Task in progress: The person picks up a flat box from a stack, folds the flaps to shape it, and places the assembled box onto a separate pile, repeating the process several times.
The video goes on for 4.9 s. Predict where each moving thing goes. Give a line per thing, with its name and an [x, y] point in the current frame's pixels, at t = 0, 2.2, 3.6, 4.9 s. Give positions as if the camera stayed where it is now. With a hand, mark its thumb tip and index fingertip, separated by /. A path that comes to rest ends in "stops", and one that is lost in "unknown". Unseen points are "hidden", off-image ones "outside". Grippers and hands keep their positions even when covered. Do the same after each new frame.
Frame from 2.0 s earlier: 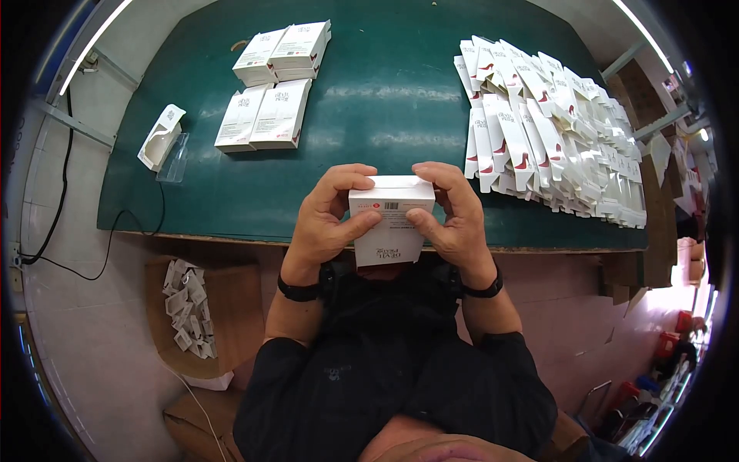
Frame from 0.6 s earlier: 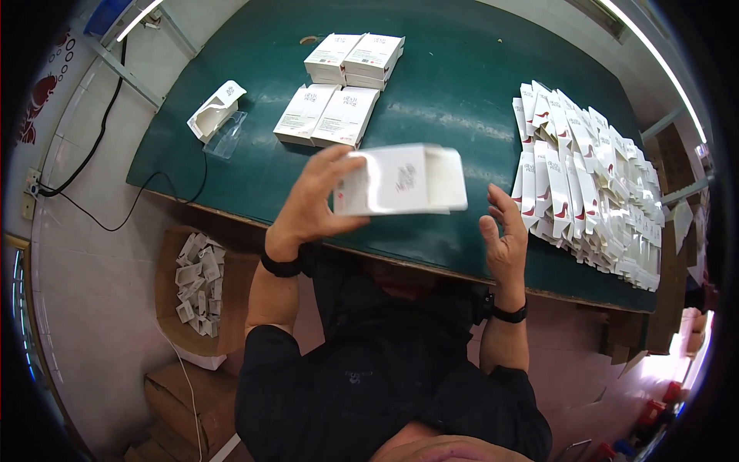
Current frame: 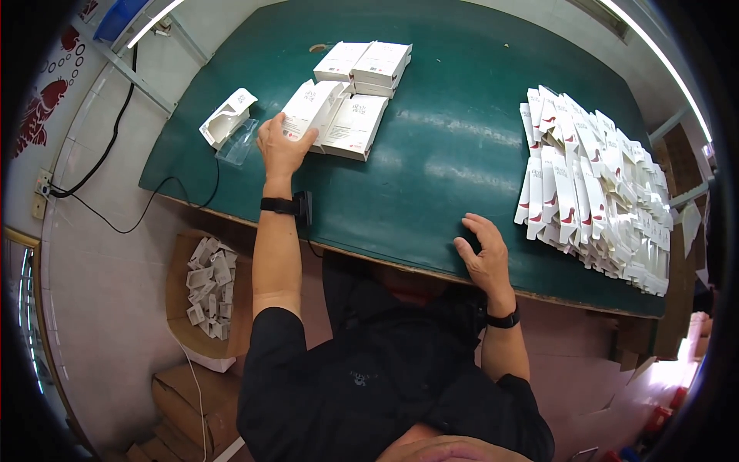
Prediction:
left hand: [315, 131]/[281, 115] [324, 127]/[287, 114] [384, 214]/[374, 188] [380, 214]/[371, 192]

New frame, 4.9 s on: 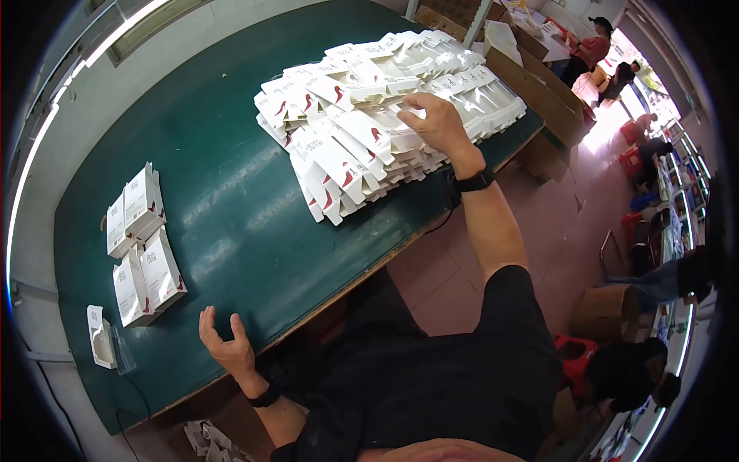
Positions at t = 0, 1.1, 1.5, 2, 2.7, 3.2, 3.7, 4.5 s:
white printed carton: hidden [383, 94] [399, 83] [426, 81] [289, 228] [250, 291] [246, 297] [262, 303]
left hand: [231, 318]/[210, 309] [231, 317]/[211, 309] [233, 317]/[212, 308] [234, 314]/[213, 306] [292, 287]/[243, 260] [271, 307]/[242, 287] [264, 309]/[229, 284] [290, 319]/[240, 293]
right hand: [401, 114]/[406, 101] [412, 95]/[419, 78] [423, 83]/[429, 75] [469, 72]/[467, 69] [343, 167]/[336, 155] [270, 279]/[257, 231] [265, 301]/[247, 243] [272, 272]/[262, 261]

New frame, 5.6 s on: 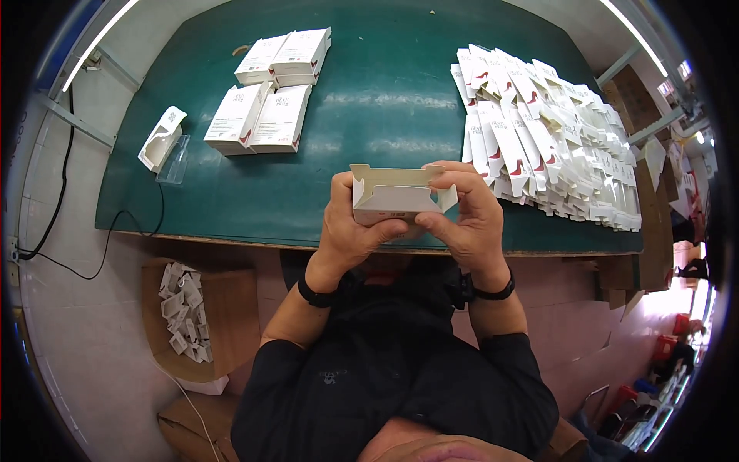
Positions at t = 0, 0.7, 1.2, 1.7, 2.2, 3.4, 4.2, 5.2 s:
white printed carton: [398, 201] [397, 207] [401, 210] [399, 212] [399, 213] [399, 225] [401, 220] [400, 219]
left hand: [403, 228]/[365, 179] [378, 232]/[363, 190] [385, 231]/[356, 194] [382, 238]/[351, 200] [380, 237]/[351, 199] [376, 237]/[392, 207] [389, 234]/[394, 196] [391, 222]/[383, 181]
right hand: [416, 221]/[432, 181] [418, 226]/[436, 186] [428, 228]/[450, 187] [424, 231]/[453, 189] [426, 232]/[455, 190] [420, 236]/[434, 175] [427, 221]/[432, 199] [419, 215]/[425, 188]

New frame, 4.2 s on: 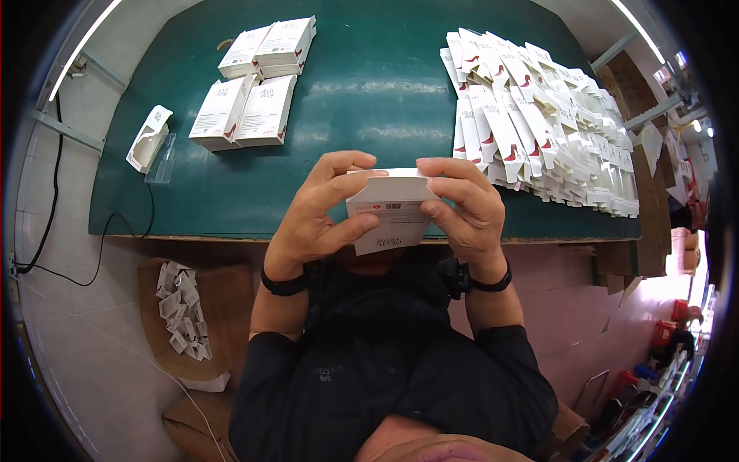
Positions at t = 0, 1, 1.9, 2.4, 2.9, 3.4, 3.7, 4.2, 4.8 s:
left hand: [378, 225]/[381, 185] [379, 212]/[370, 170] [389, 211]/[378, 181] [390, 210]/[381, 178] [389, 208]/[381, 171] [388, 206]/[380, 172] [389, 207]/[381, 173] [383, 207]/[373, 171] [379, 208]/[359, 168]
right hand: [417, 211]/[421, 186] [408, 204]/[414, 175] [412, 205]/[421, 184] [412, 204]/[421, 179] [411, 200]/[422, 168] [414, 198]/[423, 169] [416, 200]/[424, 169] [410, 198]/[417, 168] [407, 204]/[421, 151]

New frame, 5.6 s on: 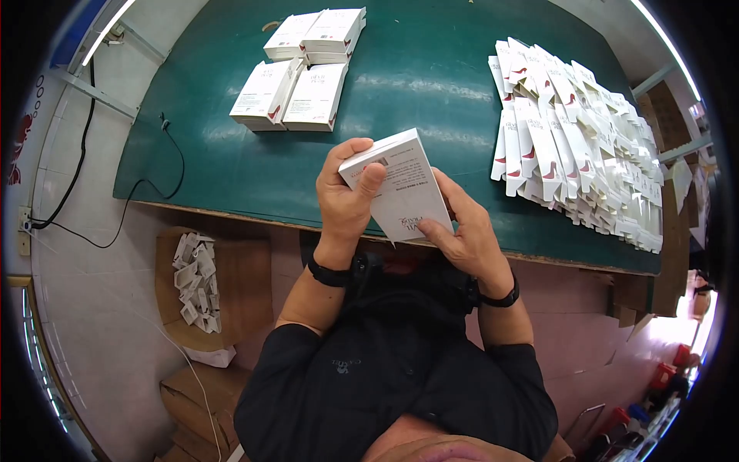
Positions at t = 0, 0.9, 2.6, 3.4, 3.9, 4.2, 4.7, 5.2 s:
white printed carton: [398, 187] [386, 174] [307, 85] stops
left hand: [377, 173]/[368, 146] [347, 211]/[354, 150] [325, 118]/[325, 95] [356, 153]/[342, 117] [302, 147]/[282, 125] [311, 150]/[292, 124] [322, 158]/[307, 126] [320, 153]/[301, 124]
right hand: [420, 224]/[433, 170] [464, 176]/[472, 150] [435, 205]/[439, 189] [433, 192]/[437, 167] [374, 50]/[382, 51] [357, 33]/[371, 35] [340, 39]/[356, 31] [339, 33]/[350, 30]

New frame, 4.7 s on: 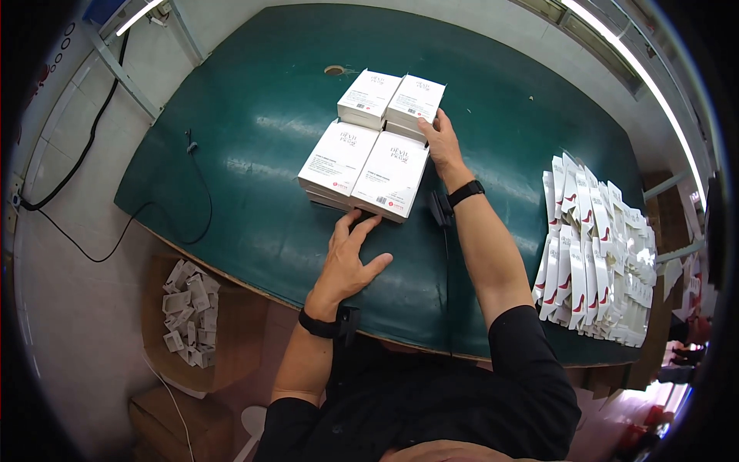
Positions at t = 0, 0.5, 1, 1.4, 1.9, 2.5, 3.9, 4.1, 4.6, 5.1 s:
white printed carton: [338, 158] [332, 155] [320, 151] stops
white printed carton: [390, 173] [385, 168] [371, 164] [365, 160] stops
stacks of assembled white cartons: [379, 134] [372, 131] [360, 127] [356, 122] [362, 121] stops
flat white carton with red shoe print: hidden hidden hidden hidden hidden [629, 266] [605, 226] [604, 225] [604, 229] [609, 232]
left hand: [387, 258]/[376, 218] [386, 252]/[368, 213] [377, 243]/[356, 209] [371, 244]/[352, 209] [354, 231]/[341, 202] [429, 297]/[427, 264] [433, 301]/[436, 278] [432, 301]/[435, 277] [438, 305]/[439, 281] [440, 306]/[442, 282]
right hand: [419, 118]/[430, 110] [419, 111]/[424, 107] [412, 108]/[415, 107] [404, 102]/[407, 104] [452, 170]/[454, 161] [589, 303]/[602, 286] [600, 250]/[608, 239] stops

